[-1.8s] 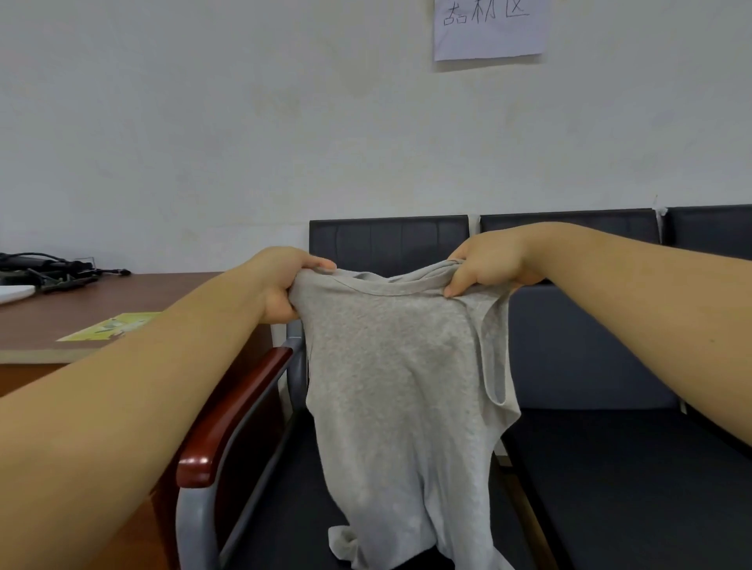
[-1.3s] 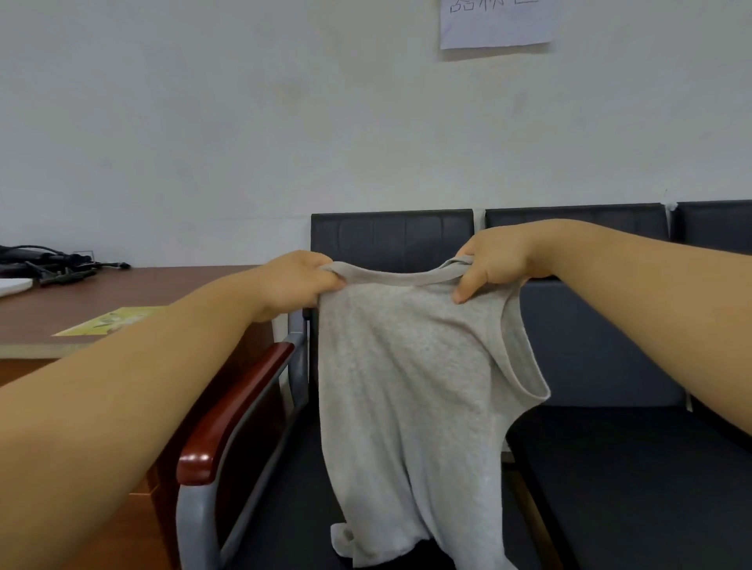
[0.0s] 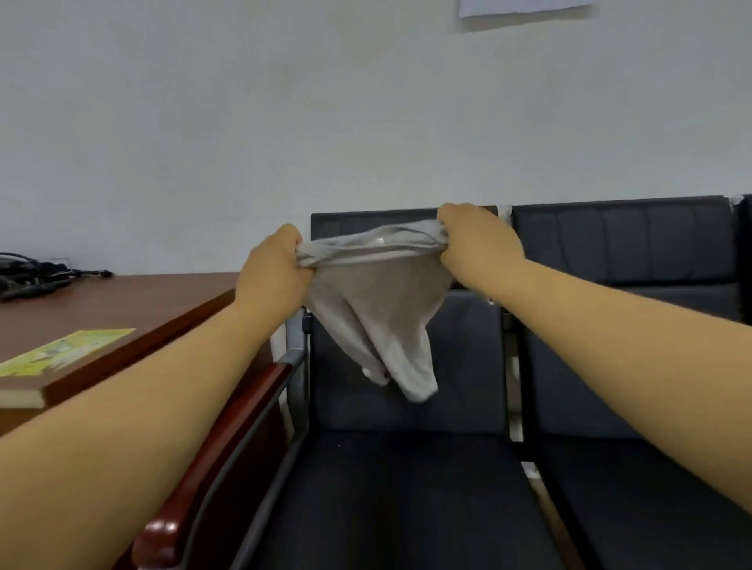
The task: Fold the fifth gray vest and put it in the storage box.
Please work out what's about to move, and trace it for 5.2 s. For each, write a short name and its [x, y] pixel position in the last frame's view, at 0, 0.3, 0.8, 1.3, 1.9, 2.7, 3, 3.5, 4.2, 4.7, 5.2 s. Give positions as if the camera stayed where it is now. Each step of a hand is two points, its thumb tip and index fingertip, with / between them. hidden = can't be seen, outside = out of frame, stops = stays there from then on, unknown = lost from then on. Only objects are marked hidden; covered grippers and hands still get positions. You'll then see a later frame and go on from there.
gray vest: [382, 300] [387, 470] [403, 549] outside outside outside outside outside outside outside outside
left hand: [301, 257]/[295, 261] [373, 535]/[357, 518] outside outside outside outside outside outside outside [350, 464]/[340, 475] [325, 460]/[329, 441]
right hand: [458, 242]/[453, 238] [453, 512]/[465, 501] outside outside outside outside outside outside outside [414, 479]/[415, 477] [440, 458]/[453, 443]

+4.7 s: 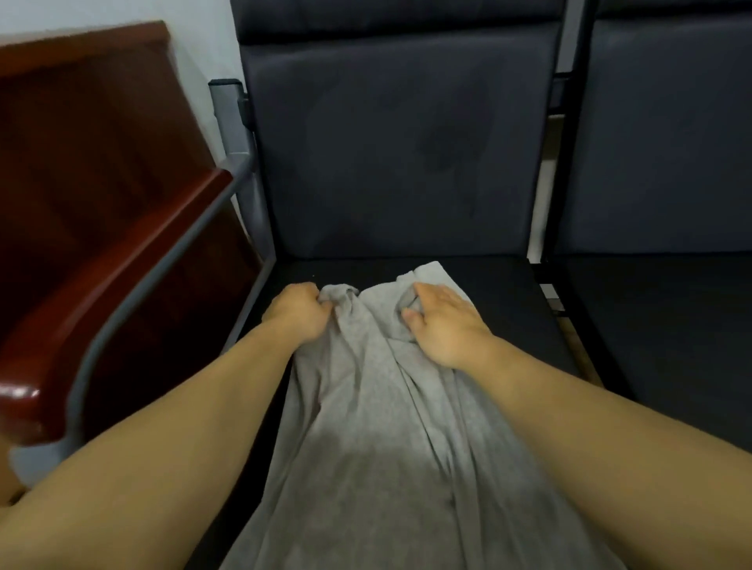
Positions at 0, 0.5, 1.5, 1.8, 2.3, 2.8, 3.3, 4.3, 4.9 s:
gray vest: [388, 447] [404, 427] [406, 402] [399, 396] [399, 454] [396, 497] [384, 489] [403, 485] outside
left hand: [327, 296]/[315, 307] [294, 292]/[297, 271] [302, 272]/[302, 277] [294, 242]/[297, 246] [300, 427]/[280, 437] [261, 494]/[237, 488] [171, 548]/[158, 546] outside outside
right hand: [407, 309]/[408, 306] [442, 284]/[458, 267] [369, 270]/[377, 265] [376, 253]/[374, 260] [316, 353]/[315, 339] [317, 381]/[327, 351] [315, 383]/[323, 363] outside outside

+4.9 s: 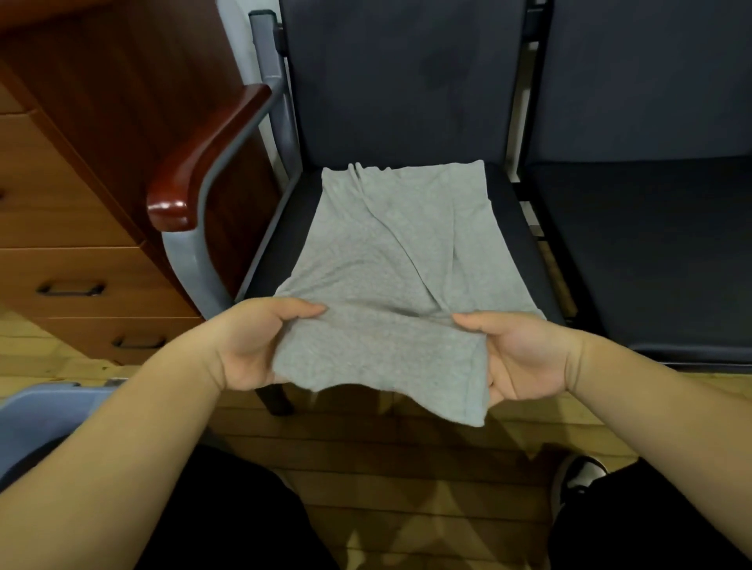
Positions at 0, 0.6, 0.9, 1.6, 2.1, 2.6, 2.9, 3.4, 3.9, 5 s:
gray vest: [399, 288] [407, 235] [405, 232] [390, 264] [382, 267] [377, 282] [389, 278] [389, 265] [393, 253] [394, 260]
left hand: [323, 314]/[341, 315] [328, 213]/[323, 218] [368, 282]/[361, 268] [284, 297]/[294, 307] [301, 265]/[307, 258] [292, 225]/[284, 230] [277, 217]/[279, 226] [289, 202]/[281, 195] [306, 204]/[290, 188] [308, 221]/[317, 230]
right hand: [451, 320]/[418, 348] [492, 195]/[464, 220] [441, 254]/[439, 247] [473, 288]/[484, 302] [457, 247]/[452, 251] [428, 216]/[429, 214] [447, 197]/[455, 204] [452, 191]/[453, 190] [446, 198]/[448, 180] [451, 230]/[456, 236]

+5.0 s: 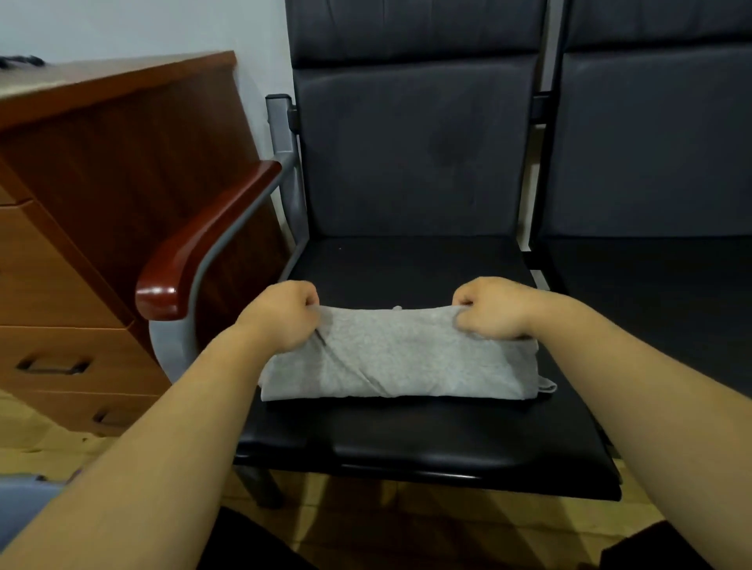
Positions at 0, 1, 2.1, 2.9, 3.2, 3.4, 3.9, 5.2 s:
gray vest: [399, 353] [414, 328] [444, 339] [443, 382] [442, 356] [433, 354] [432, 361] outside
left hand: [307, 306]/[316, 316] [405, 330]/[387, 318] [392, 404]/[417, 378] [383, 330]/[393, 337] [387, 294]/[382, 310] [392, 295]/[379, 318] [398, 341]/[377, 360] outside
right hand: [464, 323]/[468, 329] [446, 324]/[453, 319] [442, 443]/[437, 383] [463, 362]/[445, 358] [454, 312]/[456, 318] [446, 311]/[456, 319] [413, 338]/[415, 309] outside

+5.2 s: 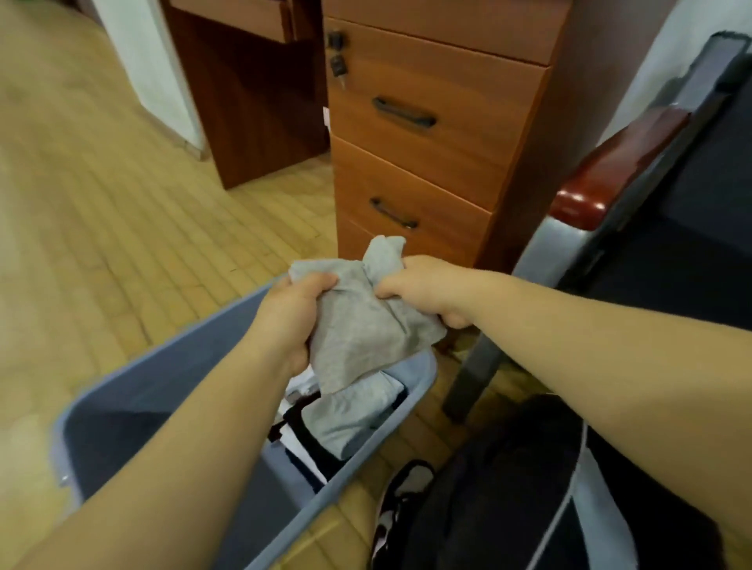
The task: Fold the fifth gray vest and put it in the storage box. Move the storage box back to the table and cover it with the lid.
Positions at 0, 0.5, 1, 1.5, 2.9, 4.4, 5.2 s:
gray vest: [358, 320] [352, 405] [356, 413] [356, 396] [341, 411] [356, 257] outside
gray-blue plastic storage box: [229, 429] [229, 429] [229, 429] [229, 429] [283, 407] [265, 284] outside
left hand: [341, 275]/[330, 280] [325, 393]/[303, 373] [351, 418]/[325, 386] [352, 411]/[328, 379] [123, 528]/[92, 510] [71, 376]/[61, 323] unknown
right hand: [378, 294]/[381, 294] [361, 380]/[373, 383] [383, 399]/[376, 389] [388, 392]/[389, 389] [306, 535]/[290, 526] [320, 323]/[303, 342] unknown

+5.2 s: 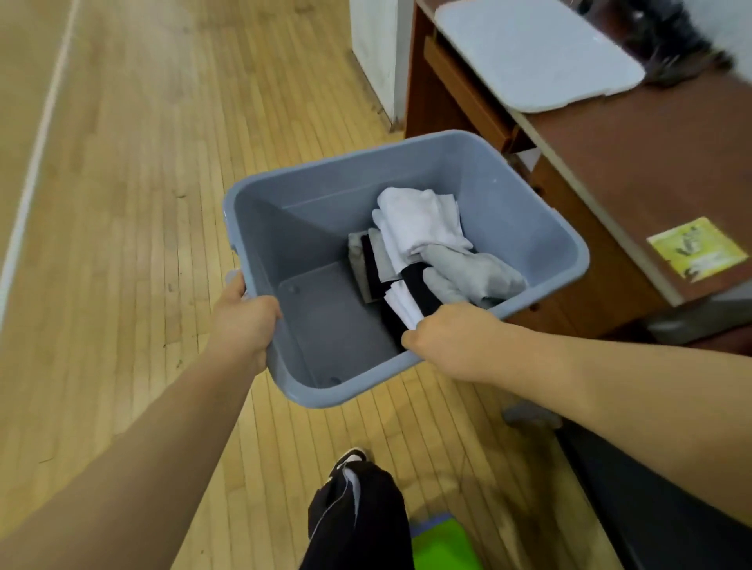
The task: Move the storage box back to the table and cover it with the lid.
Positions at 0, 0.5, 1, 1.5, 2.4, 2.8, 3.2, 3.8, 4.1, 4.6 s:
gray vest: [476, 273] [642, 155] outside outside outside outside outside outside outside hidden
gray-blue plastic storage box: [394, 270] [498, 161] [673, 177] outside [725, 149] [742, 136] outside outside stops
white plastic lid: [535, 49] [535, 49] [535, 49] [535, 49] [535, 49] [535, 49] [535, 49] [535, 49] [535, 49] outside
left hand: [274, 314]/[278, 276] [361, 200]/[360, 147] [645, 176]/[598, 136] outside/[730, 87] [750, 119]/[714, 59] outside outside [544, 70]/[548, 50] [525, 76]/[518, 66] [496, 83]/[497, 90]
right hand: [437, 337]/[425, 343] [616, 244]/[578, 248] outside outside outside outside outside [613, 63]/[627, 45] [563, 108]/[560, 97] [531, 108]/[535, 98]

